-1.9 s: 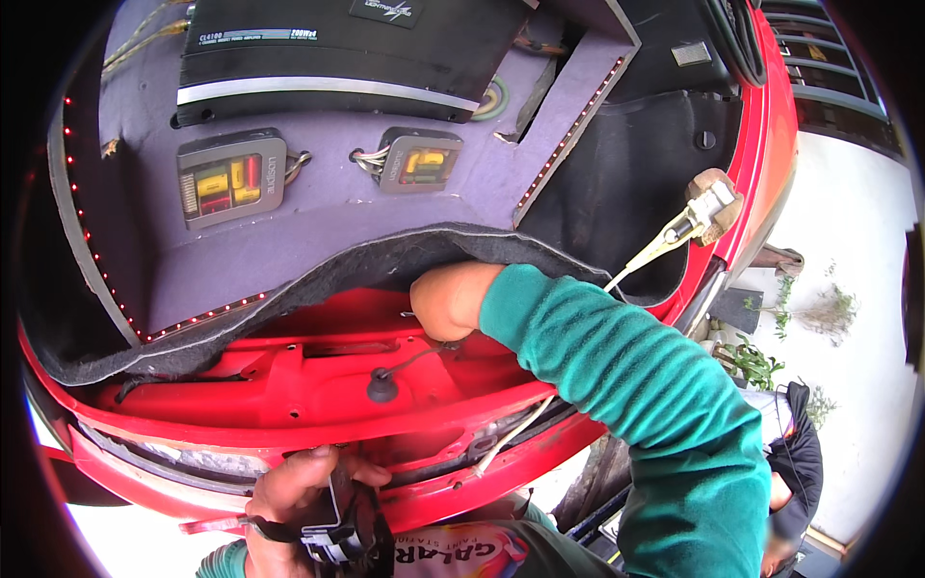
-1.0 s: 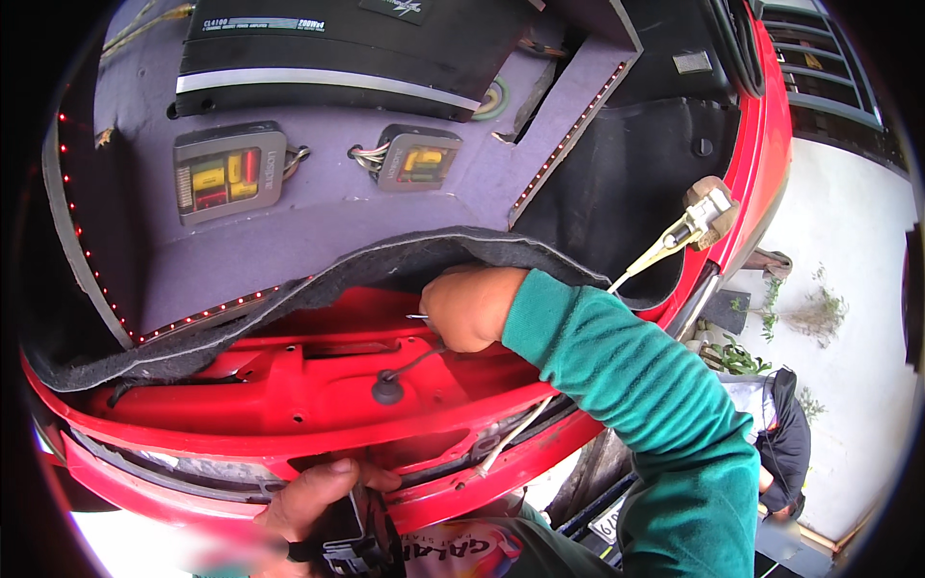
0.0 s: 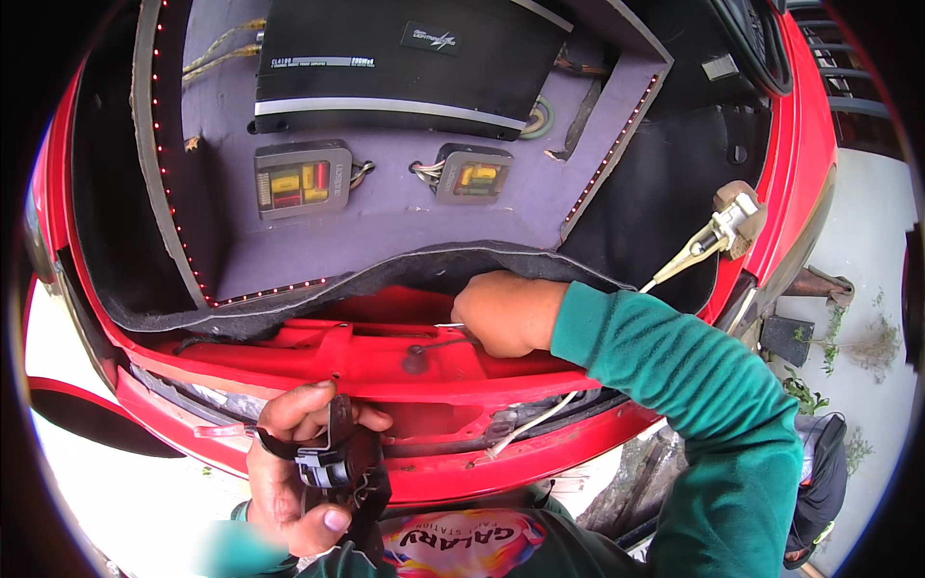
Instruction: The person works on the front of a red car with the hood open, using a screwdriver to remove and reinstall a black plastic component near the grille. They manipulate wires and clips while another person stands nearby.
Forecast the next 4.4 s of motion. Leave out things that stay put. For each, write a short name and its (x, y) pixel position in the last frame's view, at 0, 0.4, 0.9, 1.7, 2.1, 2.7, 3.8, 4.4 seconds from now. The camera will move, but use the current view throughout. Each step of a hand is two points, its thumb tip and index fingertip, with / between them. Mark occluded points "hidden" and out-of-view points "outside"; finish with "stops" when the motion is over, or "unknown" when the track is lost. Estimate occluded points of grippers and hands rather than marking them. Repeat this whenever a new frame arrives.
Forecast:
black metal hood latch: (340, 465) (335, 477) (322, 454) (314, 457) stops
dark gray carpet trunk liner: (455, 260) (462, 261) (418, 250) (441, 229) (418, 221) (417, 225) (418, 246) (433, 268)
left hand: (346, 515)/(316, 367) (349, 536)/(316, 390) (307, 474)/(282, 364) (412, 320)/(389, 316) (459, 323)/(442, 308) (451, 321)/(442, 303) (427, 340)/(410, 335) (415, 344)/(411, 342)
right hand: (486, 334)/(480, 334) (491, 340)/(480, 337) (496, 332)/(502, 323) (455, 310)/(455, 305) (417, 310)/(418, 307) (424, 315)/(424, 313) (468, 330)/(465, 327) (481, 354)/(470, 353)

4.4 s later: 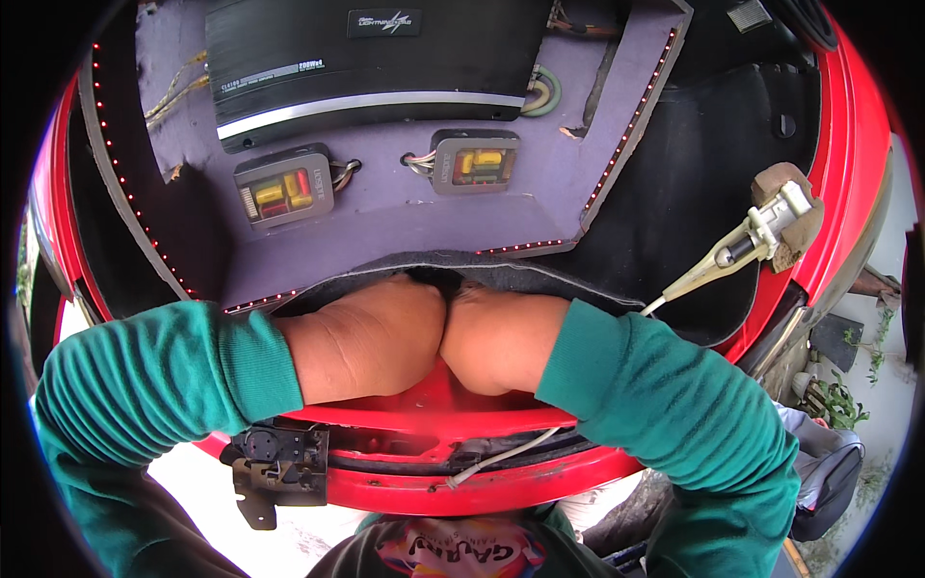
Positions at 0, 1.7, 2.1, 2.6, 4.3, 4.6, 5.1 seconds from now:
dark gray carpet trunk liner: (434, 266) (428, 271) (422, 272) (438, 271) (474, 281) (438, 264) (384, 255)
left hand: (406, 349)/(407, 345) (487, 327)/(497, 326) (497, 329)/(510, 320) (475, 344)/(475, 341) (526, 385)/(504, 356) (497, 352)/(486, 327) (470, 336)/(461, 316)
right hand: (486, 359)/(477, 356) (552, 383)/(547, 374) (554, 383)/(529, 361) (563, 378)/(548, 361) (549, 382)/(557, 376) (519, 351)/(521, 345) (529, 343)/(527, 332)

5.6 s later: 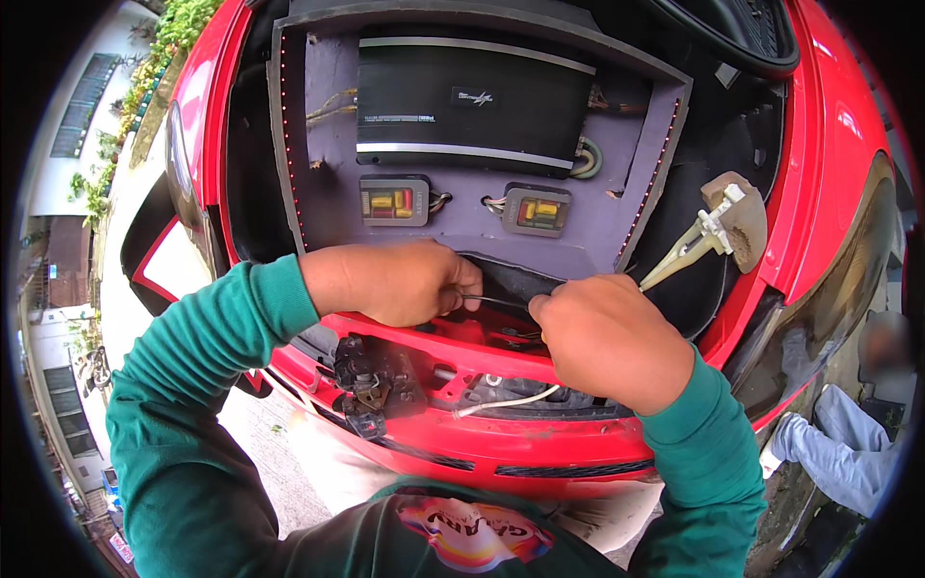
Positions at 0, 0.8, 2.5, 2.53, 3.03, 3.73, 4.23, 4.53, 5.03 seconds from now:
black metal hood latch: (373, 381) (373, 381) (406, 375) (407, 377) (413, 383) (417, 387) (402, 377) (365, 382) (367, 384)
yellow-handled screwdriver: hidden (548, 327) (457, 280) (457, 281) (466, 282) (451, 288) (450, 297) (487, 315) (488, 310)
left hand: (456, 309)/(467, 304) (434, 315)/(434, 311) (406, 395)/(386, 366) (407, 397)/(387, 367) (403, 402)/(388, 373) (395, 411)/(387, 375) (395, 403)/(380, 372) (350, 424)/(345, 352) (419, 339)/(436, 336)
right hand: (566, 338)/(556, 324) (564, 327)/(561, 311) (464, 306)/(454, 304) (464, 308)/(455, 306) (468, 312)/(459, 311) (454, 316)/(458, 312) (456, 319)/(427, 295) (515, 322)/(503, 308) (487, 310)/(481, 293)

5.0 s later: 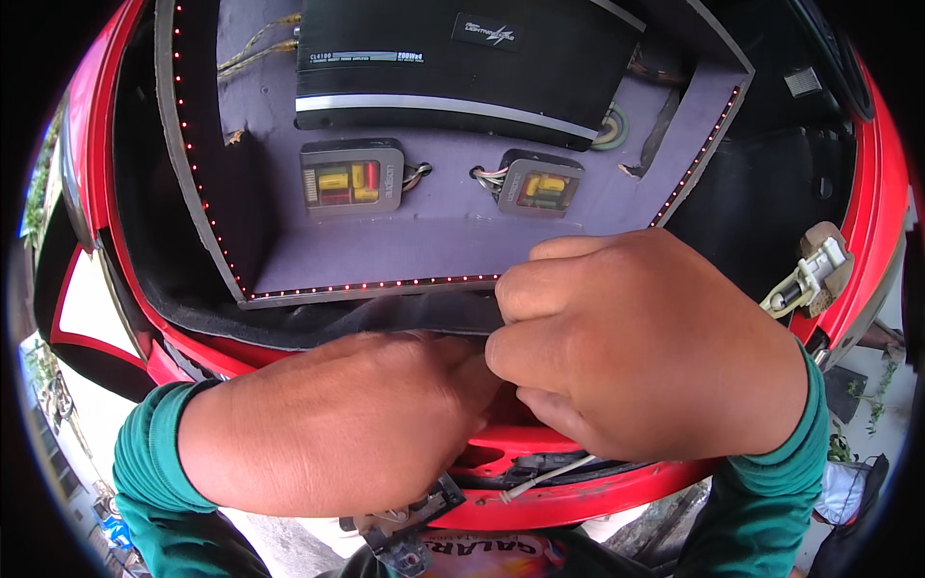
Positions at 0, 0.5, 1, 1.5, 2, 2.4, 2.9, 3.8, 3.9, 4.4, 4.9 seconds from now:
black metal hood latch: (405, 517) (405, 517) (405, 517) (405, 517) (396, 500) outside (290, 558) (400, 452) (408, 451) (396, 453) (382, 456)
yellow-handled screwdriver: (547, 371) (533, 351) (497, 353) (516, 345) (681, 261) (681, 250) (635, 416) (616, 496) (617, 476) (716, 363) (670, 336)
black wire with rubber grommet: hidden hidden hidden hidden (428, 461) outside (381, 534) hidden hidden hidden hidden
left hand: (442, 416)/(461, 401) (472, 390)/(475, 378) (451, 380)/(454, 369) (441, 397)/(455, 366) (376, 498)/(393, 467) outside (292, 559)/(258, 524) (382, 461)/(383, 430) (384, 460)/(386, 430) (389, 495)/(411, 455) (517, 481)/(509, 465)
right hand: (553, 379)/(553, 364) (563, 238)/(540, 62) (453, 176)/(471, 143) (563, 341)/(539, 310) (733, 246)/(681, 179) (740, 187)/(681, 169) (612, 460)/(610, 416) (611, 496)/(609, 494) (598, 486)/(603, 476) (714, 393)/(710, 352) (672, 357)/(672, 327)

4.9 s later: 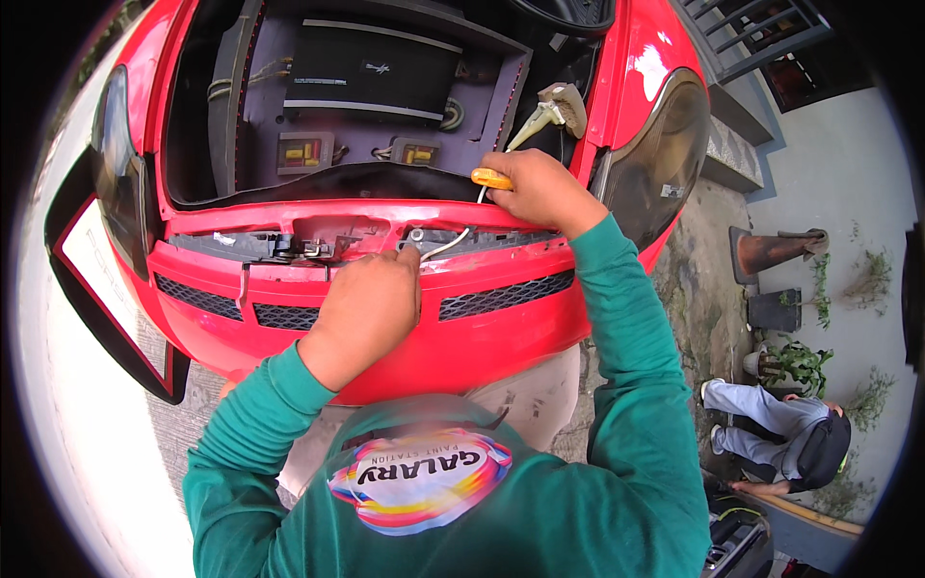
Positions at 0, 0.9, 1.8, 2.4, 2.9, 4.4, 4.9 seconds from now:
yellow-handled screwdriver: (487, 178) (562, 235) (609, 129) (597, 155) (596, 159) (541, 166) (407, 272)
white release cable with handle: (538, 120) (537, 120) (558, 150) (548, 150) (547, 140) (548, 121) (544, 129)
left hand: (410, 279)/(403, 269) (436, 270)/(426, 251) (526, 162)/(529, 149) (508, 178)/(511, 158) (402, 294)/(381, 293) (384, 288)/(375, 284) (385, 285)/(375, 283)
right hand: (495, 191)/(486, 173) (567, 244)/(571, 226) (583, 121)/(588, 104) (591, 124)/(591, 103) (592, 123)/(593, 103) (524, 170)/(521, 149) (409, 279)/(402, 263)

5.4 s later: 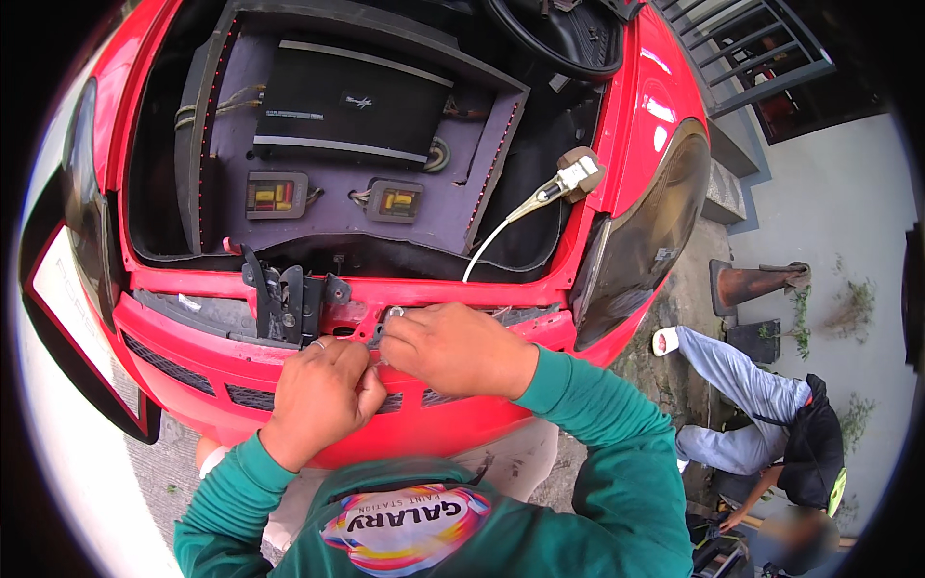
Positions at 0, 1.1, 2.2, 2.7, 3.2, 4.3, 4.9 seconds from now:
yellow-handled screwdriver: hidden (506, 327) (495, 388) (496, 363) (500, 362) (427, 352) (421, 349)
left hand: (369, 372)/(356, 372) (378, 373)/(366, 377) (367, 387)/(358, 381) (360, 391)/(352, 386) (363, 392)/(359, 383) (369, 378)/(361, 368) (380, 368)/(372, 348)
right hand: (405, 364)/(403, 348) (492, 325)/(473, 300) (389, 399)/(381, 359) (394, 390)/(393, 367) (407, 382)/(401, 353) (427, 342)/(425, 337) (423, 341)/(421, 336)

